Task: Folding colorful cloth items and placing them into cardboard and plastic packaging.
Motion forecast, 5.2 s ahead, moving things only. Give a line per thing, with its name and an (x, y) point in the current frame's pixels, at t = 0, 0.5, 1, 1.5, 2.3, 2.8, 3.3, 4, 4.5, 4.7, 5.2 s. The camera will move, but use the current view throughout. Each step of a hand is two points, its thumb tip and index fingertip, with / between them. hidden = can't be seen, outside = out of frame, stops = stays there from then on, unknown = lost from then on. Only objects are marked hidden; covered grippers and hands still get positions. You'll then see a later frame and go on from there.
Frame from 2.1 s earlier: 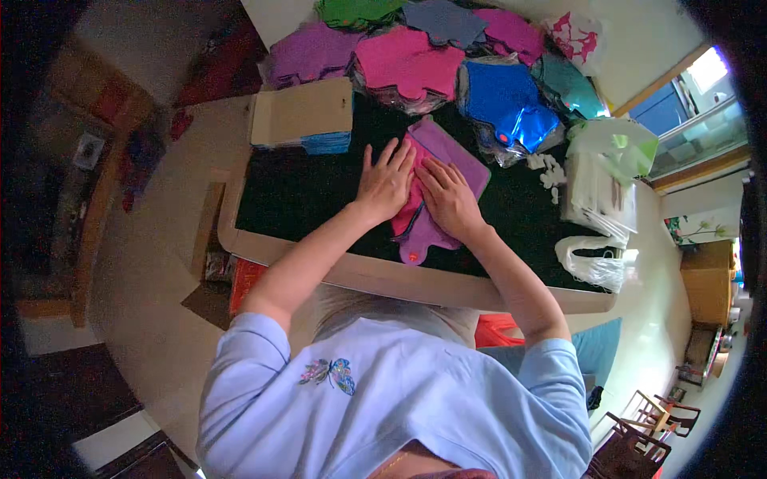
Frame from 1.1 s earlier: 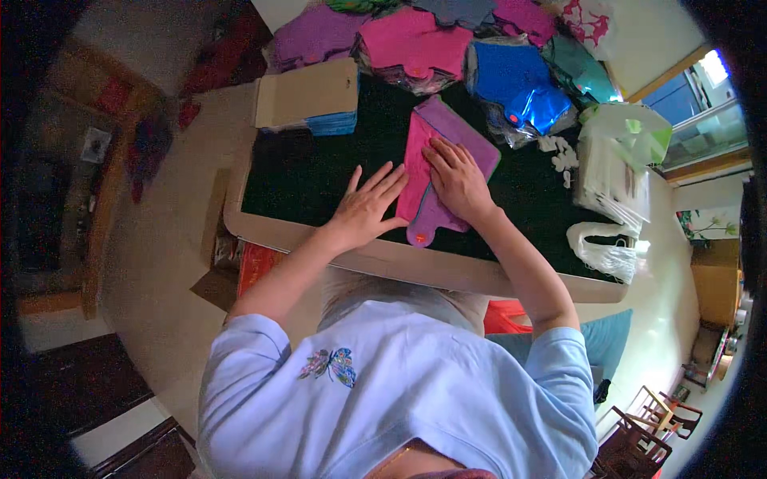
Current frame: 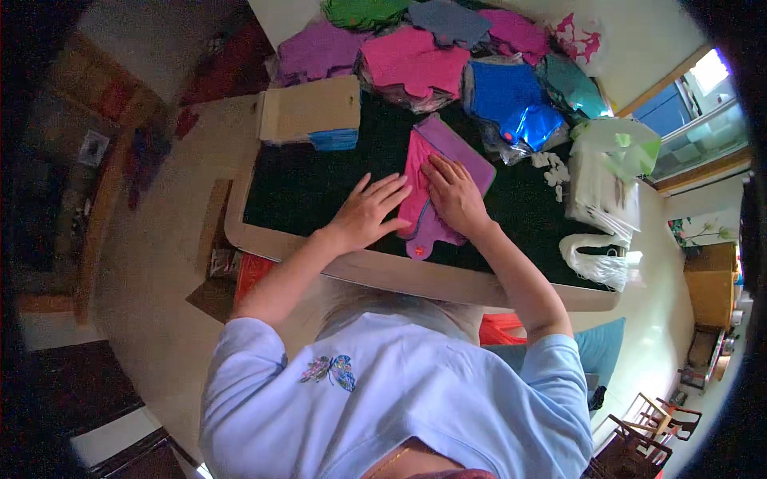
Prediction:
left hand: (404, 224)/(412, 186) (421, 201)/(427, 167) (427, 201)/(429, 165) (430, 203)/(430, 160) (427, 202)/(424, 160) (421, 231)/(416, 183) (427, 193)/(422, 159) (436, 208)/(424, 160) stops
right hand: (435, 186)/(429, 165) (490, 173)/(501, 164) (457, 171)/(465, 147) (440, 177)/(439, 152) (434, 186)/(432, 159) (430, 184)/(429, 156) (430, 185)/(429, 156) (449, 205)/(449, 166) (456, 170)/(457, 144) (457, 165)/(462, 140) (442, 247)/(455, 198)

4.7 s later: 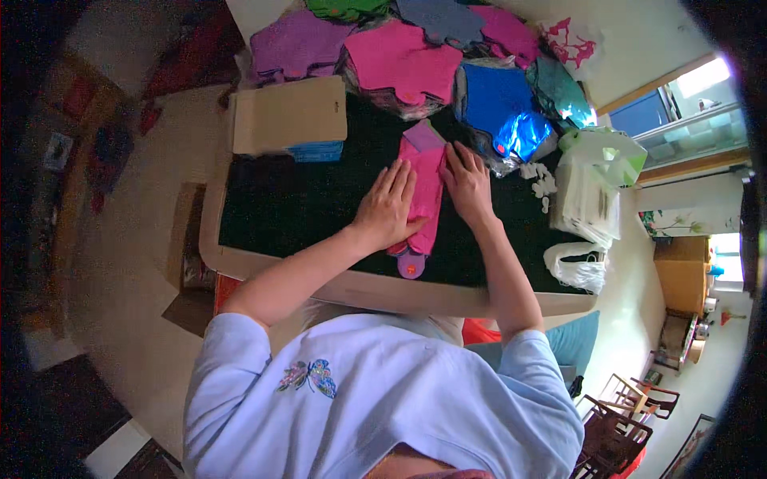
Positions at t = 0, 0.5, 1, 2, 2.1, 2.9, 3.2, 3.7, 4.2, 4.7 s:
pink and purple foil sheet bundle: (418, 195) (418, 195) (420, 193) (427, 178) (427, 177) (427, 176) (427, 176) (427, 173) (441, 172) (453, 173)
left hand: (424, 219)/(413, 171) (423, 215)/(412, 168) (419, 205)/(413, 168) (410, 186)/(402, 144) (409, 186)/(402, 144) (397, 190)/(404, 147) (397, 190)/(405, 147) (396, 187)/(405, 146) (404, 189)/(404, 168) (449, 177)/(443, 177)
right hand: (444, 173)/(451, 147) (431, 260)/(446, 212) (434, 257)/(439, 213) (434, 219)/(431, 208) (434, 216)/(430, 206) (442, 170)/(453, 163) (441, 164)/(453, 156) (439, 161)/(450, 153) (458, 161)/(467, 160) (480, 159)/(490, 159)

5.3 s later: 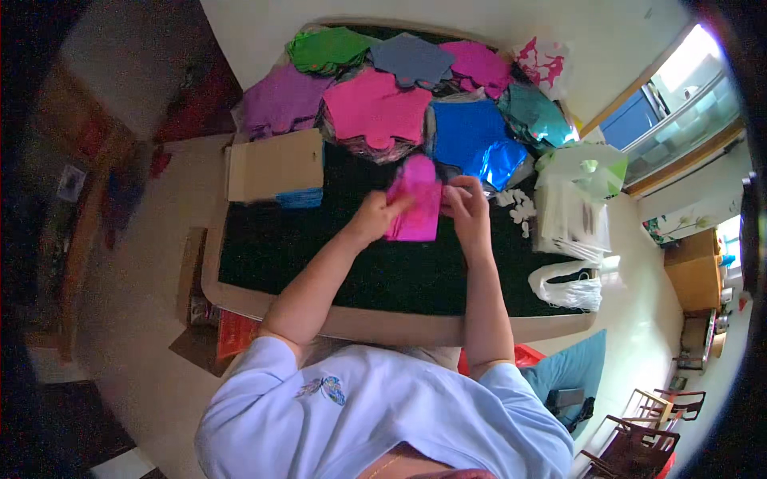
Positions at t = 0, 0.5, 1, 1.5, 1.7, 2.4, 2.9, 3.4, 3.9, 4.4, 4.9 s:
pink and purple foil sheet bundle: (413, 204) (391, 181) (406, 195) (432, 204) (445, 201) (449, 200) (413, 209) (418, 210) (425, 207) (427, 208) (434, 206)
left hand: (414, 203)/(414, 212) (381, 174)/(388, 187) (402, 192)/(403, 198) (414, 204)/(420, 218) (416, 214)/(425, 230) (418, 222)/(431, 229) (407, 196)/(408, 204) (408, 202)/(404, 226) (415, 225)/(410, 243) (401, 195)/(410, 205) (415, 214)/(410, 207)
right hand: (447, 191)/(449, 189) (422, 207)/(424, 207) (428, 200)/(432, 194) (445, 190)/(435, 188) (459, 186)/(451, 182) (463, 185)/(454, 179) (431, 198)/(421, 194) (434, 201)/(426, 203) (438, 197)/(432, 196) (432, 204)/(430, 196) (436, 199)/(433, 194)

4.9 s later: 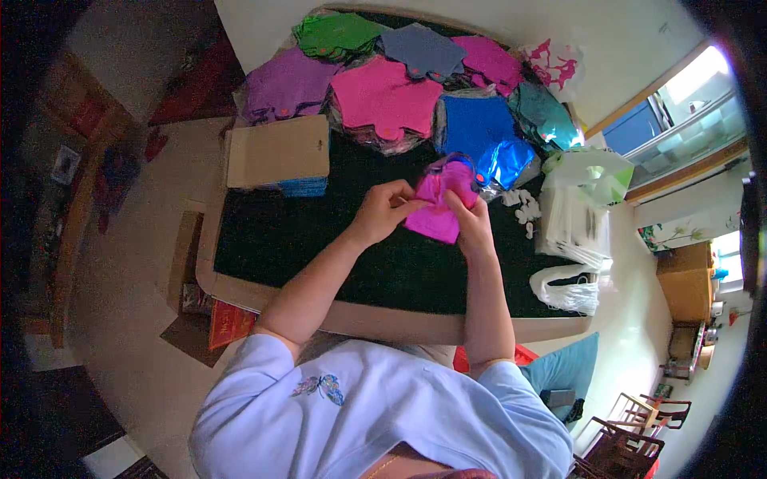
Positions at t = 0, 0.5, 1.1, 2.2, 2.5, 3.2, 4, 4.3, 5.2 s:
pink and purple foil sheet bundle: (442, 201) (448, 199) (450, 199) (425, 201) (424, 206) (426, 211) (426, 225) (421, 220) (419, 208)
left hand: (422, 207)/(417, 200) (420, 218)/(424, 226) (429, 216)/(439, 217) (409, 191)/(411, 192) (413, 196)/(415, 201) (412, 198)/(418, 202) (400, 199)/(402, 200) (397, 184)/(405, 192) (422, 204)/(424, 198)
right hand: (445, 194)/(441, 189) (450, 192)/(449, 187) (450, 191)/(451, 185) (447, 192)/(444, 193) (443, 196)/(441, 203) (446, 199)/(437, 193) (452, 217)/(442, 210) (450, 222)/(439, 219) (447, 191)/(440, 195)

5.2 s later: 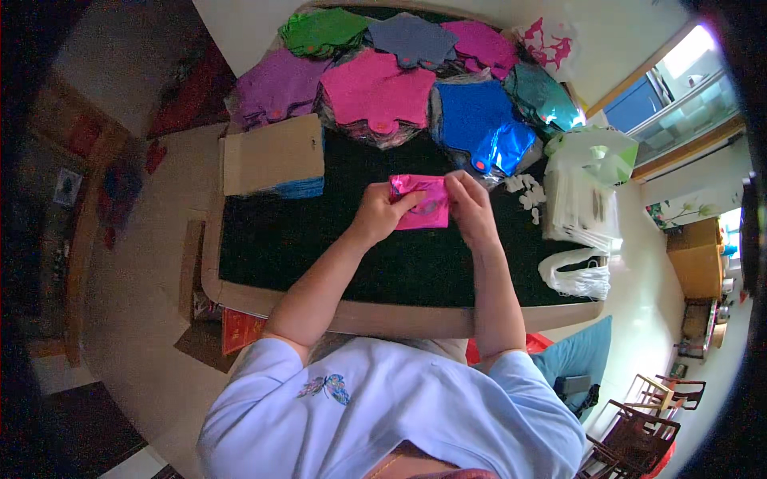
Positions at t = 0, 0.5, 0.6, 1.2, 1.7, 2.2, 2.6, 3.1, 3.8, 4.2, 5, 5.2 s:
pink and purple foil sheet bundle: (419, 201) (428, 195) (428, 196) (424, 200) (434, 186) (451, 175) (451, 177) (404, 219) (389, 237) (391, 237) (424, 188) (425, 191)
cardboard backing card with blue flap: (274, 153) (274, 153) (274, 153) (274, 153) (274, 153) (271, 157) (270, 157) (375, 247) (397, 244) (400, 244) (423, 190) (423, 193)
left hand: (423, 197)/(425, 190) (388, 167)/(406, 176) (394, 174)/(408, 178) (400, 171)/(404, 177) (419, 205)/(427, 209) (313, 178)/(310, 141) (315, 168)/(316, 157) (359, 234)/(360, 222) (367, 247)/(372, 231) (374, 240)/(372, 222) (410, 192)/(413, 178) (412, 196)/(416, 181)
right hand: (447, 181)/(441, 186) (439, 186)/(436, 182) (438, 186)/(437, 182) (435, 191)/(434, 187) (447, 178)/(444, 173) (464, 170)/(463, 163) (464, 171)/(462, 167) (417, 231)/(411, 220) (397, 269)/(387, 254) (405, 274)/(391, 263) (439, 184)/(436, 187) (440, 173)/(437, 178)

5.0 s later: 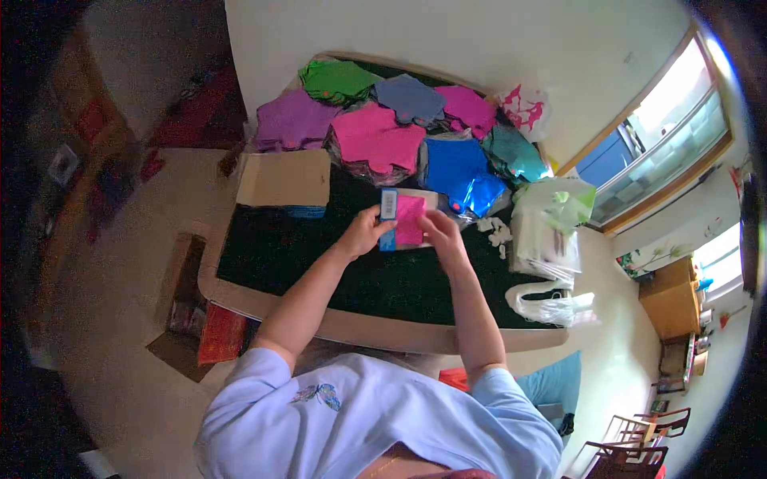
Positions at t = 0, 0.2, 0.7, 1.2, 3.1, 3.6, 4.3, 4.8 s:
pink and purple foil sheet bundle: (409, 220) (410, 223) (397, 221) (403, 222) (388, 252) (396, 252) stops
cardboard backing card with blue flap: (409, 219) (409, 221) (405, 221) (412, 222) (399, 256) stops
clear plastic sleeve: hidden hidden (543, 240) (542, 240) (442, 270) (447, 268) stops
left hand: (397, 222)/(400, 212) (398, 226)/(402, 215) (385, 225)/(386, 216) (389, 223)/(393, 214) (377, 252)/(374, 247) (383, 252)/(382, 248) stops
right hand: (421, 217)/(419, 220) (423, 209)/(420, 213) (542, 228)/(545, 229) (547, 235)/(548, 240) (421, 264)/(431, 239) (421, 269)/(427, 242) (435, 256)/(436, 249) (415, 259)/(418, 236)

